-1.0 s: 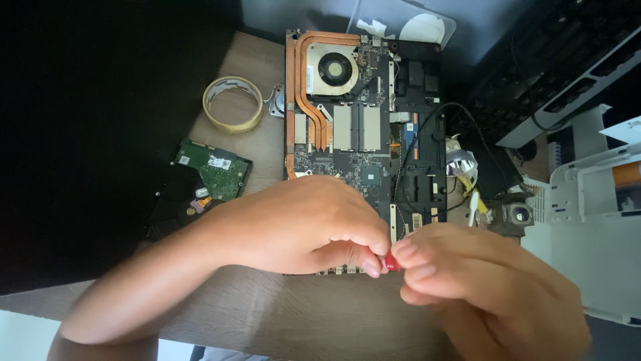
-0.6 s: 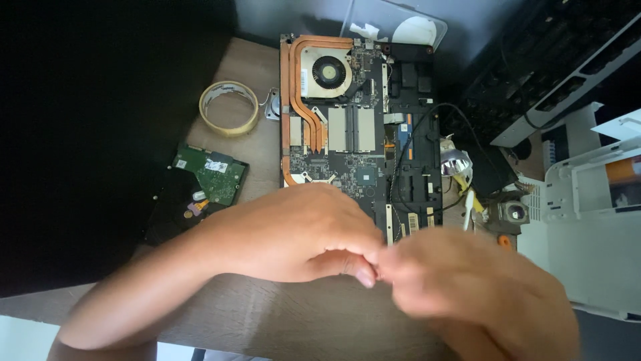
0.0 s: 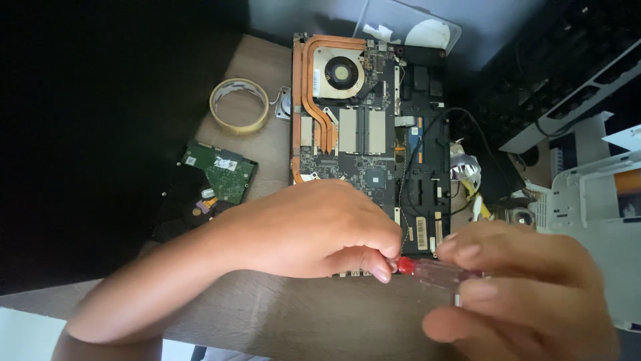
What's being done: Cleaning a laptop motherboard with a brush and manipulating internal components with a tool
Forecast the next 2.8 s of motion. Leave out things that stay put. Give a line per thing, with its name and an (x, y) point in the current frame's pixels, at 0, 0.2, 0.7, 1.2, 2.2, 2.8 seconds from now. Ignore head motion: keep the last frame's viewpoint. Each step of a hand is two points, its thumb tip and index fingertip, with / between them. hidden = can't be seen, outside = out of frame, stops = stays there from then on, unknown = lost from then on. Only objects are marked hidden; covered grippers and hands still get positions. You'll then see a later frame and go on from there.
left hand: (391, 279)/(377, 271) (391, 284)/(375, 274) (384, 286)/(370, 275) (385, 291)/(366, 274) (388, 289)/(361, 271) (384, 300)/(391, 275)
right hand: (428, 325)/(463, 290) (450, 329)/(440, 307) (442, 343)/(428, 309) (425, 347)/(418, 304) (428, 360)/(421, 272) (432, 342)/(417, 267)

